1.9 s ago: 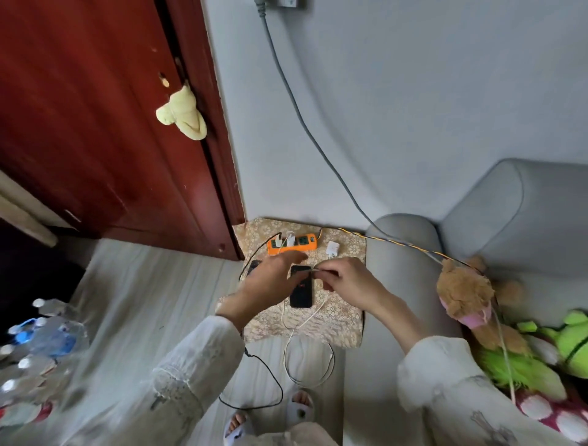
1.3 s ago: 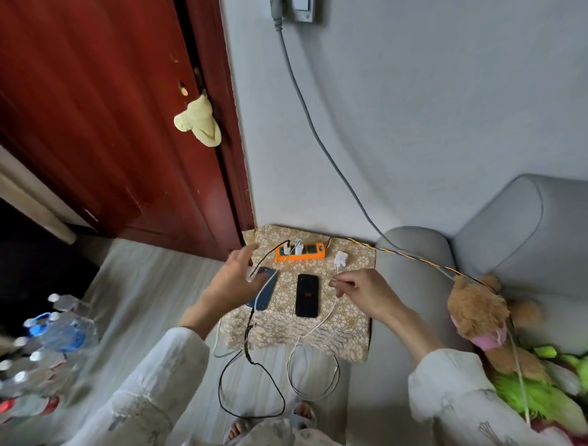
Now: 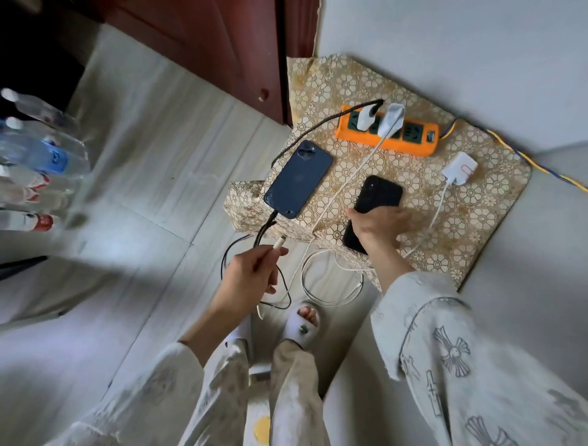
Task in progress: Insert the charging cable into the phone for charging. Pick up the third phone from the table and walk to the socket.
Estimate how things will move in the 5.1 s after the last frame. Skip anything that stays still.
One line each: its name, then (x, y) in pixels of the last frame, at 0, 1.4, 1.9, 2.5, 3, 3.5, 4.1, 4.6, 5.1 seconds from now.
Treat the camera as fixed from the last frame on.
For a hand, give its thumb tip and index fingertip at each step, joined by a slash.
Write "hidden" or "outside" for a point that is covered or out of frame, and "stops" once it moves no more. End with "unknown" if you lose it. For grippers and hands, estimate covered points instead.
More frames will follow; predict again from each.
black phone with spider case: (372, 211) hidden hidden hidden (480, 171) (359, 212) (338, 204) stops
white charging cable: (296, 271) (185, 194) (166, 238) (136, 263) (316, 261) (311, 240) stops

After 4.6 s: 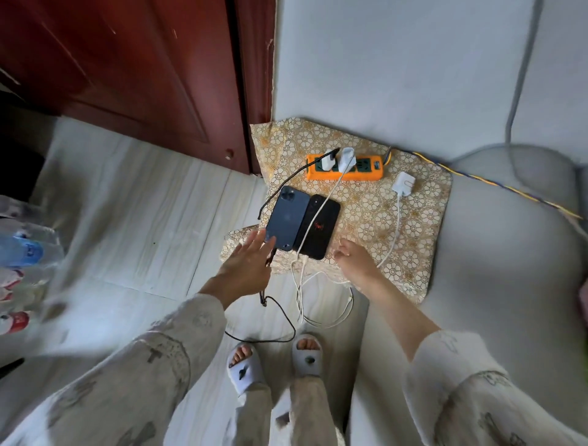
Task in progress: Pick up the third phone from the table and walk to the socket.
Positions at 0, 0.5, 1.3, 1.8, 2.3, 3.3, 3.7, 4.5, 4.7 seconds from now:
left hand: (268, 263)/(272, 230) outside unknown
right hand: (333, 249)/(335, 237) (160, 361)/(144, 283) unknown

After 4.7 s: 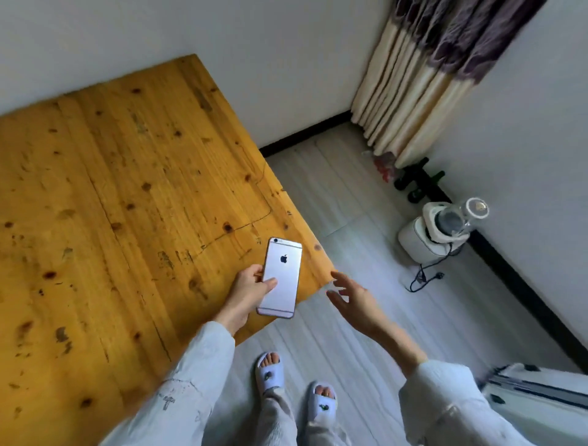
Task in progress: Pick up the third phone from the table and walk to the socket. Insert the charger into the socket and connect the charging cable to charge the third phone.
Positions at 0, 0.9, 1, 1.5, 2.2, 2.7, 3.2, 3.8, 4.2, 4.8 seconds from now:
silver iPhone: (280, 278) outside hidden hidden hidden hidden hidden hidden hidden hidden

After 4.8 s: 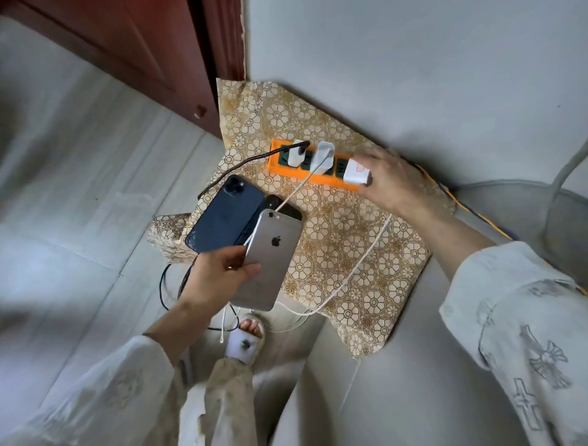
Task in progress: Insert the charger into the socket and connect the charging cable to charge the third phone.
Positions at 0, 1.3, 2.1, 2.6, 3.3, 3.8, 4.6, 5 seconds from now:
silver iPhone: (267, 259) (311, 249) stops
white charger plug: (356, 172) (344, 164) (347, 163) (352, 167) stops
white charging cable: (326, 302) (330, 299) (327, 302) (327, 297) (313, 288) (375, 281) hidden hidden
left hand: (258, 266)/(264, 254) (293, 258)/(301, 243) (285, 176)/(287, 141) (263, 192)/(262, 142) (310, 357)/(315, 350) unknown
right hand: (359, 187)/(354, 151) (341, 176)/(344, 157) (340, 172)/(345, 146) (346, 194)/(362, 186) (366, 285)/(349, 277) outside unknown

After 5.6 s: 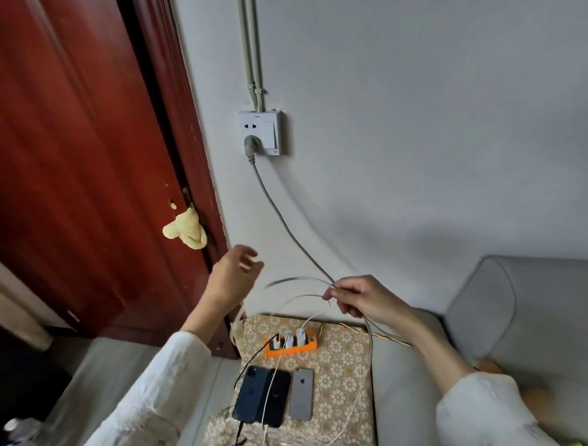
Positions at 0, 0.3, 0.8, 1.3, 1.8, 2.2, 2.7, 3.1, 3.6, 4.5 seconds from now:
white charging cable: (331, 285) (304, 274) (321, 300) (321, 289) (330, 357) (325, 350) (321, 370) (318, 383) (347, 407) (336, 398)
left hand: (261, 261)/(256, 253) (281, 274)/(290, 286) (313, 312)/(318, 293) (284, 325)/(291, 315) (328, 371)/(328, 370) (280, 394)/(281, 401) (326, 372)/(316, 376) (317, 397)/(317, 407) (300, 384)/(304, 380) (307, 401)/(295, 383)
right hand: (329, 290)/(323, 301) (317, 282)/(316, 296) (325, 300)/(321, 301) (361, 320)/(355, 324) (334, 352)/(330, 352) (385, 348)/(389, 358) (328, 340)/(319, 338) (339, 324)/(332, 325) (341, 332)/(330, 324) (329, 405)/(323, 405)

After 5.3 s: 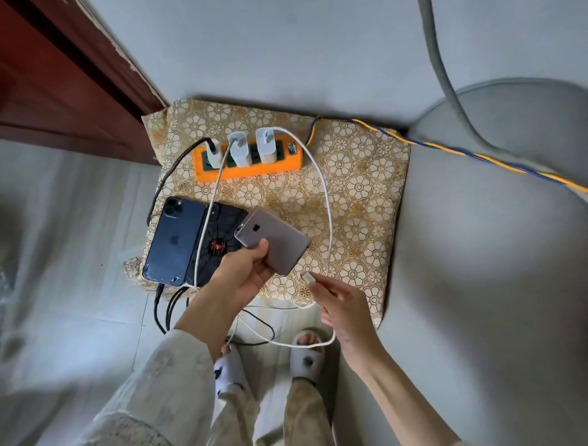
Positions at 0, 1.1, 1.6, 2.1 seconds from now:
silver iPhone: (273, 241) (271, 241) (277, 264) (261, 248)
left hand: (269, 244)/(273, 240) (266, 245)/(262, 239) (266, 265)/(269, 251) (230, 301)/(234, 253)
right hand: (307, 285)/(304, 274) (297, 294)/(304, 322) (293, 272)/(289, 271) (280, 253)/(278, 250)

